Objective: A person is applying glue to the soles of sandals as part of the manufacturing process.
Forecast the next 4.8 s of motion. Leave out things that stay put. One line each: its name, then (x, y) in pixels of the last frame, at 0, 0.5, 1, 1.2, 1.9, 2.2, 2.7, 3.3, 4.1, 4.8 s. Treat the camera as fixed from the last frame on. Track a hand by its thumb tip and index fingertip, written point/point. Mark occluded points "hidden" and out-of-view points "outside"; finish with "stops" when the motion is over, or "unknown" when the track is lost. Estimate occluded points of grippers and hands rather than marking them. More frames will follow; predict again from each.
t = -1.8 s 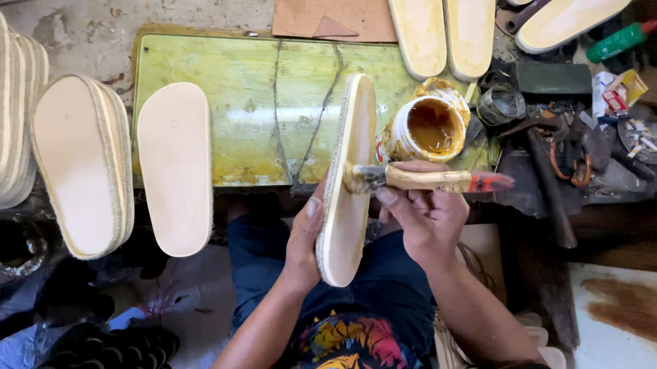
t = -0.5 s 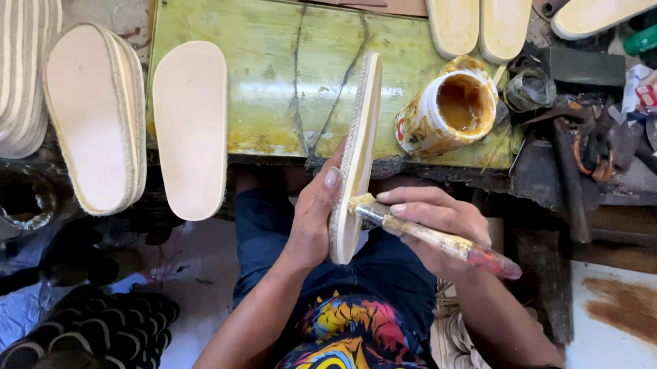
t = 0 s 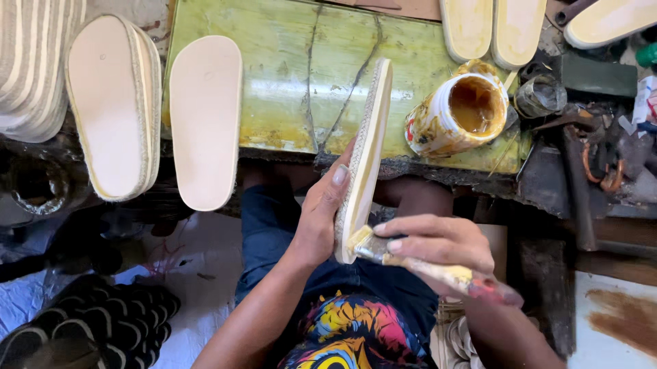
wooden glue brush with red handle tip: (433, 269) (446, 171) (460, 119) (421, 222) (568, 117) (516, 202) (432, 201) (443, 169) (434, 188) (432, 152)
cream sandal sole: (364, 161) (365, 163) (359, 167) (350, 162) (346, 140) (363, 142) (362, 143) (363, 139) (356, 134) (344, 128)
left hand: (339, 171)/(355, 135) (333, 175)/(354, 141) (315, 180)/(348, 153) (306, 168)/(339, 153) (293, 147)/(348, 138) (316, 145)/(363, 137) (322, 138)/(351, 109) (333, 121)/(365, 97) (325, 103)/(357, 90) (312, 97)/(337, 82)
right hand: (398, 255)/(388, 249) (404, 185)/(414, 157) (416, 127)/(429, 117) (394, 233)/(387, 217) (521, 134)/(529, 114) (468, 231)/(472, 202) (385, 210)/(386, 181) (392, 178)/(399, 153) (385, 193)/(377, 169) (384, 166)/(394, 140)

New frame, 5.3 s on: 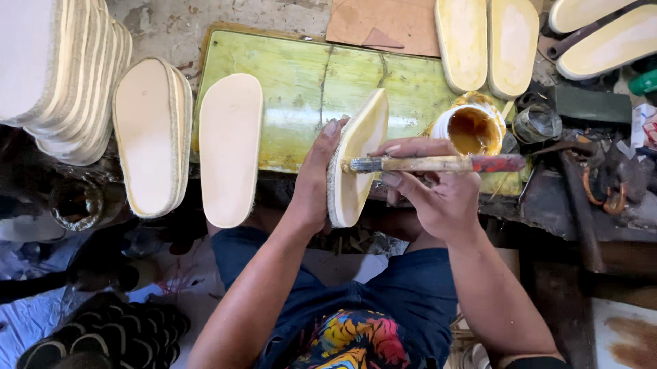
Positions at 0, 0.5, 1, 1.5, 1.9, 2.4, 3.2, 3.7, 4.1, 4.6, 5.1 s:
wooden glue brush with red handle tip: (433, 164) (431, 230) (458, 248) (455, 283) (501, 297) (444, 281) (553, 282) (450, 247) (458, 261) (459, 258) (455, 255)
cream sandal sole: (357, 158) (352, 160) (351, 190) (356, 227) (377, 255) (391, 280) (408, 276) (373, 256) (376, 243) (373, 240) (369, 235)
left hand: (337, 124)/(360, 119) (327, 125)/(346, 113) (325, 167)/(347, 144) (334, 220)/(359, 181) (345, 246)/(380, 216) (336, 239)/(375, 252) (407, 319)/(403, 237) (385, 297)/(363, 219) (385, 281)/(368, 203) (380, 272)/(366, 194) (375, 270)/(364, 192)
right hand: (387, 175)/(393, 155) (388, 225)/(381, 215) (403, 246)/(407, 225) (398, 281)/(410, 260) (431, 300)/(455, 268) (435, 295)/(431, 275) (519, 296)/(524, 269) (417, 264)/(423, 241) (419, 269)/(419, 251) (427, 264)/(418, 250) (448, 256)/(418, 253)

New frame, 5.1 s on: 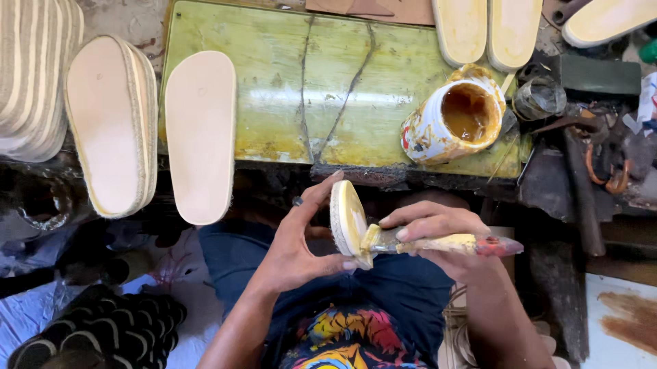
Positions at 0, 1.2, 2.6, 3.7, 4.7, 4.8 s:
wooden glue brush with red handle tip: (441, 243) (486, 246) (444, 238) (432, 240) (440, 298) (436, 324)
cream sandal sole: (350, 223) (353, 241) (358, 238) (348, 244) (348, 264) (347, 268)
left hand: (356, 261)/(345, 177) (363, 275)/(348, 205) (362, 275)/(354, 208) (351, 283)/(345, 218) (356, 304)/(341, 225) (353, 309)/(336, 226)
right hand: (435, 245)/(403, 242) (445, 250)/(445, 230) (405, 248)/(412, 234) (391, 250)/(396, 234) (398, 300)/(398, 283) (400, 328)/(394, 312)

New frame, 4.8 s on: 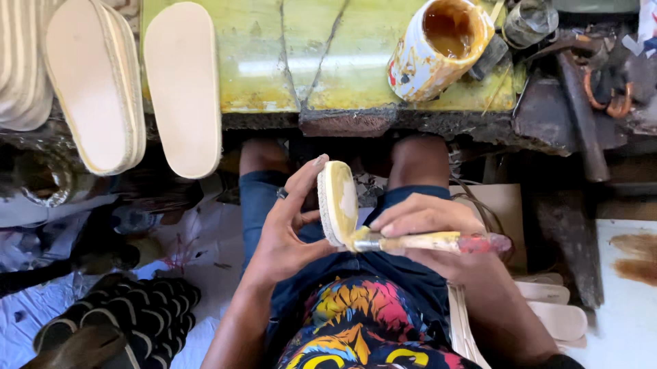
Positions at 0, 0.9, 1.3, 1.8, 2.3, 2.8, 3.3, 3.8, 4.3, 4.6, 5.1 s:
wooden glue brush with red handle tip: (427, 242) (572, 165) (582, 175) (571, 166) (561, 172) (554, 172) (543, 169) (547, 169) (567, 175) (533, 148) (484, 151)
cream sandal sole: (338, 204) outside outside outside outside outside outside outside outside stops
left hand: (346, 242)/(324, 165) outside outside outside outside outside outside outside outside (319, 208)/(290, 173) (296, 199)/(288, 166)
right hand: (392, 250)/(385, 236) (535, 170)/(550, 152) (549, 175)/(565, 162) (533, 166)/(547, 154) (523, 174)/(538, 161) (522, 172)/(531, 161) (510, 174)/(520, 158) (514, 172)/(521, 160) (532, 174)/(546, 161) (509, 158)/(516, 141) (461, 166)/(466, 147)

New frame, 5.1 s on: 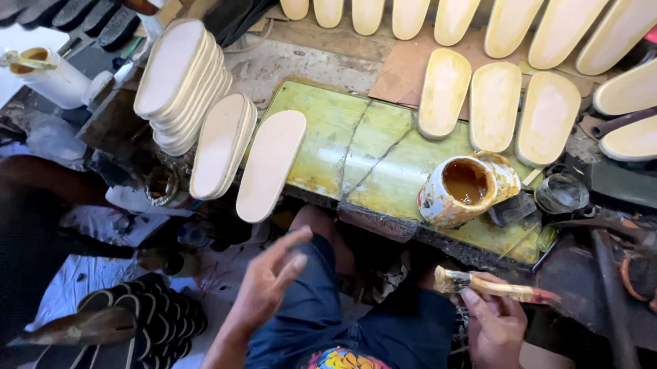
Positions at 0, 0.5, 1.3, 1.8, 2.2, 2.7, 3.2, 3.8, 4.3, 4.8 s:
wooden glue brush with red handle tip: (495, 288) (483, 320) (379, 261) (427, 208) (488, 174) (508, 185) (532, 188) (454, 210) (424, 232) (426, 241)
cream sandal sole: (271, 165) (285, 168) (313, 217) (309, 256) (332, 237) (350, 243) (354, 247) (355, 258) (352, 257) (351, 254)
left hand: (303, 259)/(310, 233) (305, 150)/(270, 113) (300, 208)/(272, 179) (235, 215)/(294, 207) (319, 227)/(367, 226) (326, 214)/(375, 231) (327, 225)/(376, 237) (335, 245)/(371, 241) (332, 241)/(374, 242) (335, 237)/(376, 232)
right hand: (469, 294)/(478, 277) (450, 312)/(460, 295) (370, 254)/(389, 237) (410, 194)/(423, 180) (471, 158)/(509, 155) (496, 181)/(501, 168) (516, 196)/(524, 191) (420, 207)/(431, 198) (391, 234)/(395, 219) (393, 235)/(405, 217)

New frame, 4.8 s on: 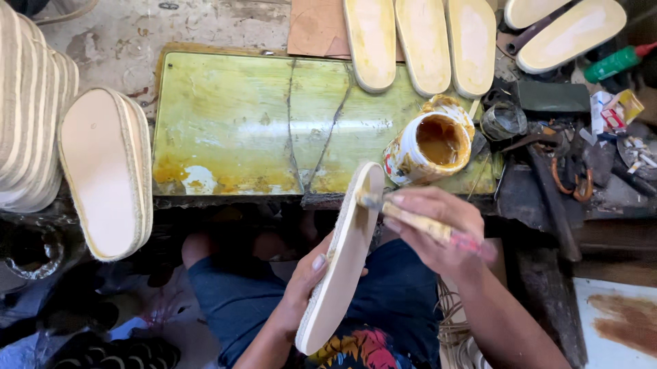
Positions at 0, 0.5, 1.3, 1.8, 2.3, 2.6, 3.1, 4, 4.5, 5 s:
wooden glue brush with red handle tip: (425, 225) (429, 243) (532, 121) (431, 199) (425, 212) (420, 286) (418, 338) (463, 266) (441, 305) (434, 284)
cream sandal sole: (341, 257) (343, 258) (331, 227) (351, 226) (346, 226) (347, 233) (351, 250) (366, 265) (357, 234) (359, 229)
left hand: (325, 253)/(354, 220) (326, 259)/(355, 223) (305, 234)/(334, 222) (328, 238)/(353, 215) (323, 238)/(342, 213) (326, 245)/(344, 217) (335, 267)/(353, 235) (345, 288)/(371, 232) (331, 244)/(355, 210) (335, 242)/(357, 206)
right hand: (385, 226)/(396, 206) (389, 240)/(400, 223) (488, 134)/(497, 120) (398, 207)/(401, 188) (384, 217)/(394, 196) (379, 285)/(383, 265) (374, 334)/(374, 315) (419, 253)/(433, 243) (395, 295)/(398, 279) (392, 271)/(396, 261)

